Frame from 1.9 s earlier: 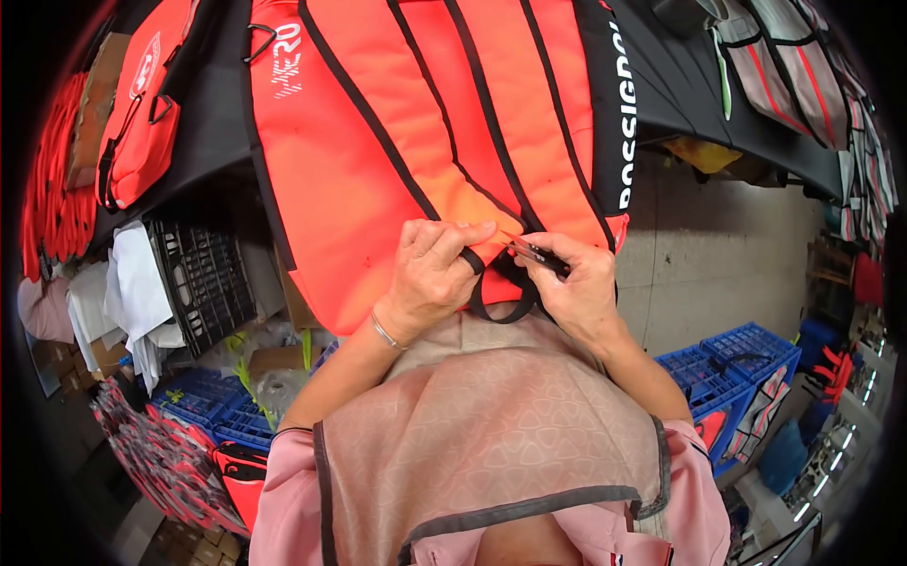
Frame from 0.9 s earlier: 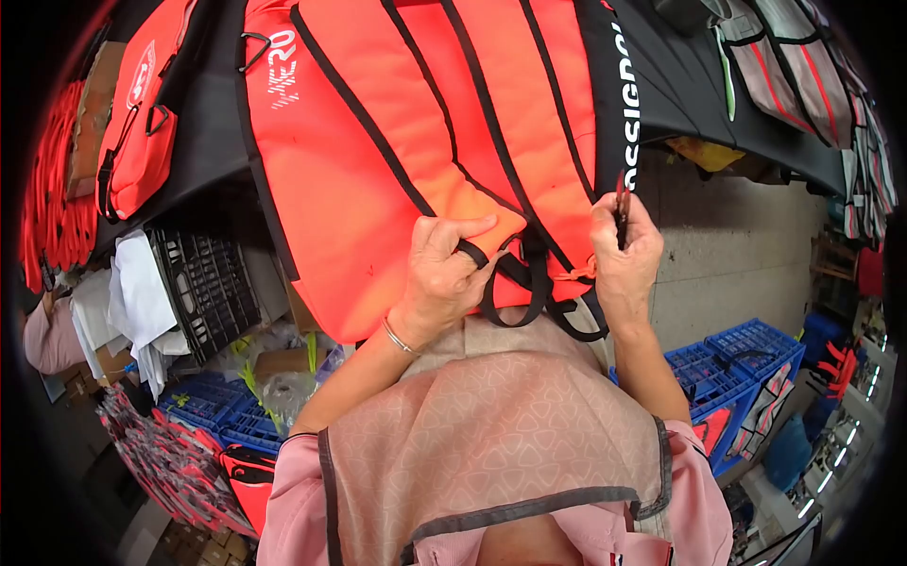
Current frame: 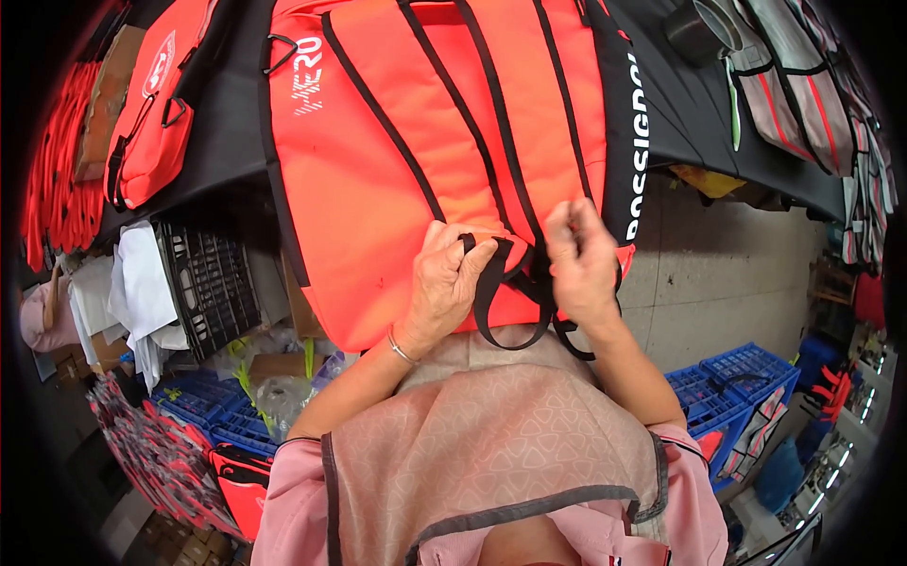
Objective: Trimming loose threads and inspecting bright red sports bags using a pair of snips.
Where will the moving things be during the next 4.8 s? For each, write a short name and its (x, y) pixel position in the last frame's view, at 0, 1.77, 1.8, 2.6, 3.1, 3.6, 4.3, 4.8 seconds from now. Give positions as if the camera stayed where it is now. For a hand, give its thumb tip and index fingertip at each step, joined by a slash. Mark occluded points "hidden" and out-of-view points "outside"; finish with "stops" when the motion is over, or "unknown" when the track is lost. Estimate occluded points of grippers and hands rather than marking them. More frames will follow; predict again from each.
black thread snips with orange cord: (572, 226) (625, 264) (625, 270) (534, 259) (533, 253) (545, 253) (546, 283) (528, 272)
left hand: (495, 248)/(497, 241) (487, 274)/(508, 261) (488, 273)/(509, 259) (490, 237)/(508, 238) (487, 237)/(506, 241) (501, 252)/(507, 250) (493, 277)/(503, 269) (494, 275)/(503, 268)
right hand: (549, 224)/(551, 228) (589, 267)/(598, 258) (595, 269)/(604, 259) (531, 266)/(552, 246) (528, 262)/(548, 247) (539, 259)/(554, 247) (541, 275)/(544, 261) (537, 271)/(547, 258)

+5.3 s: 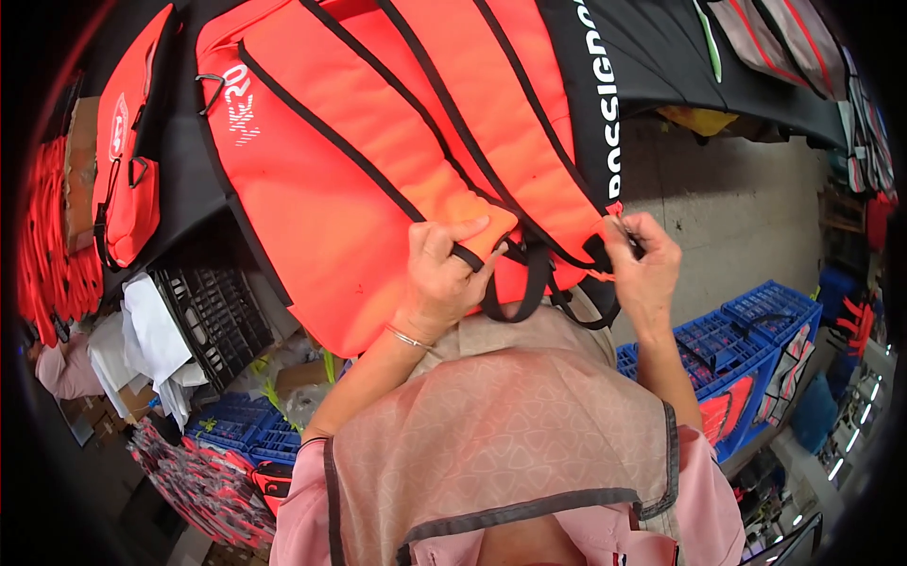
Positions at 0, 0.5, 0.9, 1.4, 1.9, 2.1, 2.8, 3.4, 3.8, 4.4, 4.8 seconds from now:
red Rossignol Hero backpack: (411, 153) (393, 143) (393, 143) (393, 143) (397, 132) (394, 141) (396, 153) (365, 189) (418, 134) (422, 140) (409, 132)
black thread snips with orange cord: (629, 238) (610, 211) (615, 219) (603, 212) (594, 134) (458, 57) (330, 215) (339, 187) (328, 176) outside outside
green and white toothbrush: (710, 45) (710, 45) (710, 45) (710, 45) (710, 45) (710, 45) (710, 45) (710, 45) (710, 45) (710, 45) (700, 21)
left hand: (479, 251)/(486, 235) (503, 379)/(505, 343) outside unknown
right hand: (613, 232)/(614, 232) (596, 205)/(596, 192) (600, 204)/(599, 191) (589, 196)/(588, 187) (566, 118)/(568, 107) (454, 65)/(461, 54) (357, 195)/(347, 184) (350, 175)/(355, 164) (328, 183)/(334, 177) outside (698, 44)/(711, 39)

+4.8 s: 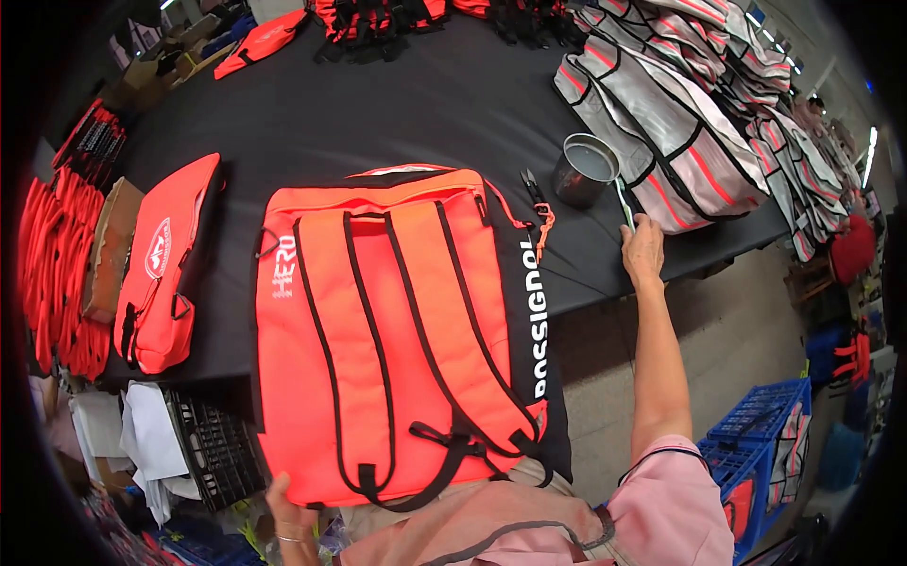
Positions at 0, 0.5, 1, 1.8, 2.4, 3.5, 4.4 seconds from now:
red Rossignol Hero backpack: (400, 340) (320, 322) (321, 324) (342, 343) (346, 343) (343, 362) (334, 365)
green and white toothbrush: (625, 207) (645, 170) (608, 166) (629, 173) (625, 185) (461, 307) (440, 297)
left hand: (282, 473)/(290, 447) (201, 430)/(200, 415) (317, 454)/(301, 441) (292, 479)/(278, 448) (224, 458)/(190, 447) (422, 343)/(422, 309) (428, 348)/(425, 313)
right hand: (626, 227)/(637, 217) (656, 193)/(660, 184) (626, 173)/(626, 176) (634, 193)/(637, 195) (634, 204)/(637, 205) (506, 327)/(494, 309) (489, 308)/(482, 301)

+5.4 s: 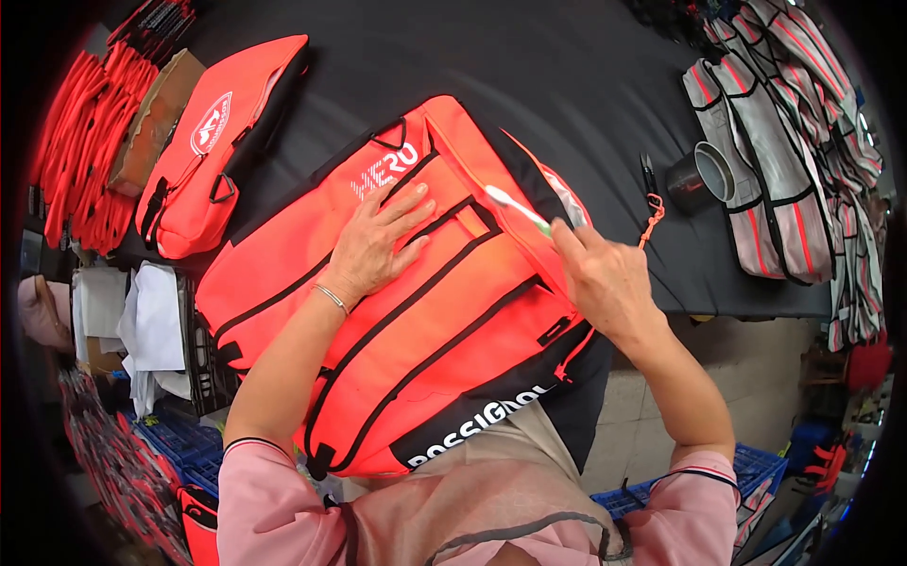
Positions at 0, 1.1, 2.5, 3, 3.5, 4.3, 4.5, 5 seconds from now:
red Rossignol Hero backpack: (404, 297) (394, 297) (407, 289) (407, 292) (402, 301) (447, 327) (446, 331) (387, 310)
green and white toothbrush: (530, 215) (480, 186) (584, 262) (726, 278) (722, 259) stops
left hand: (423, 239)/(431, 203) (433, 239)/(438, 206) (431, 238)/(437, 206) (314, 204)/(313, 174) (248, 296)/(212, 273) (438, 501)/(458, 501) (432, 503)/(449, 504) (276, 336)/(278, 313)
right hand: (573, 255)/(565, 236) (518, 212)/(509, 195) (610, 289)/(614, 279) (723, 300)/(726, 285) (604, 349)/(594, 358) (581, 331)/(579, 330) (581, 330)/(581, 331) (589, 345)/(586, 338)

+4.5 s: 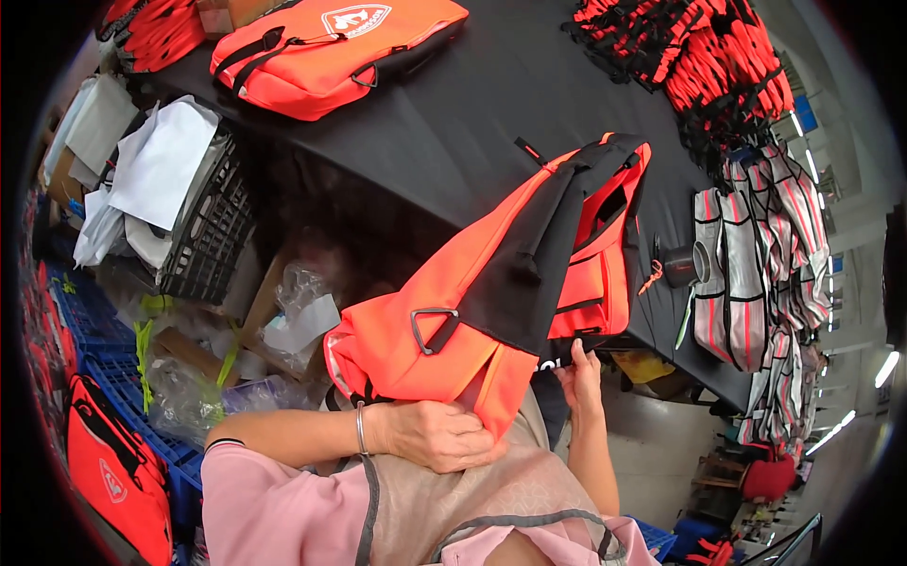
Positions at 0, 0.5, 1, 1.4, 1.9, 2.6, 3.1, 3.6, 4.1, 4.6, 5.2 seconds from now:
red Rossignol Hero backpack: (493, 297) (452, 260) (493, 204) (646, 80) (574, 78) (449, 201) (489, 216) (657, 288) (509, 223) (548, 164) outside
left hand: (475, 444)/(499, 441) (328, 237)/(321, 220) (374, 206)/(357, 154) (325, 90)/(338, 64) (327, 109)/(329, 93) (309, 168)/(322, 165) (400, 220)/(387, 201) (613, 445)/(644, 430) (416, 242)/(409, 228) (409, 48)/(411, 52) outside/(216, 7)
right hand: (576, 339)/(572, 342) (589, 347)/(581, 344) (642, 284)/(637, 271) (771, 192)/(778, 176) (710, 141)/(708, 134) (575, 243)/(586, 234) (589, 258)/(609, 248) (598, 315)/(619, 302) (577, 307)/(605, 296) (691, 233)/(694, 221) (445, 4)/(451, 7)

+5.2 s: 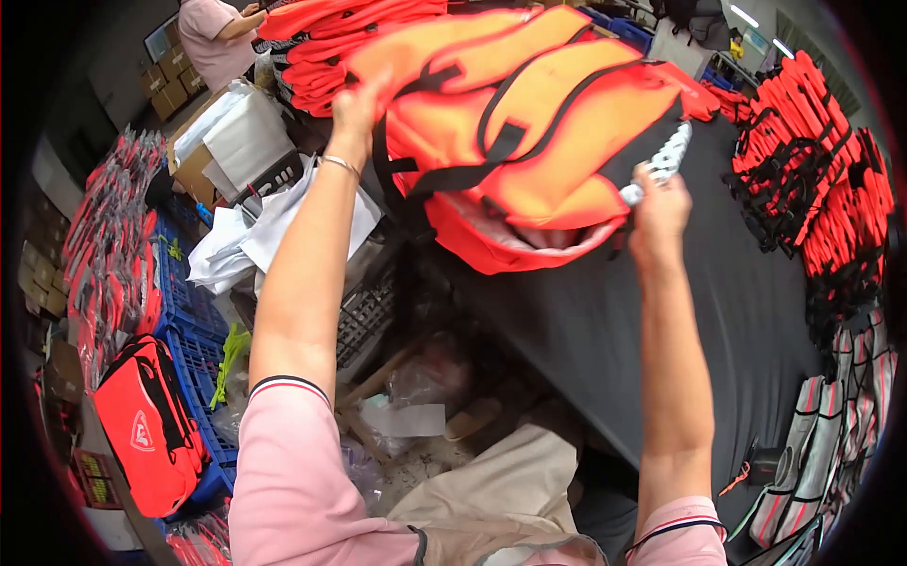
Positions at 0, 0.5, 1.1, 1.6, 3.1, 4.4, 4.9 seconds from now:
red Rossignol Hero backpack: (517, 120) (500, 158) (505, 151) stops
black thread snips with orange cord: (753, 453) (753, 453) (753, 453) (753, 453) (753, 453) (759, 446) (734, 389)
left hand: (381, 77)/(383, 84) (358, 141)/(363, 155) (420, 179)/(424, 162) (456, 221)/(457, 217) (420, 170)/(415, 155) (388, 180)/(414, 160) (476, 198)/(467, 198)
right hand: (633, 168)/(638, 172) (568, 191)/(581, 192) (615, 236)/(640, 218) (623, 345)/(645, 312) (608, 428)/(606, 420) (745, 455)/(749, 450) (727, 405)/(736, 393)

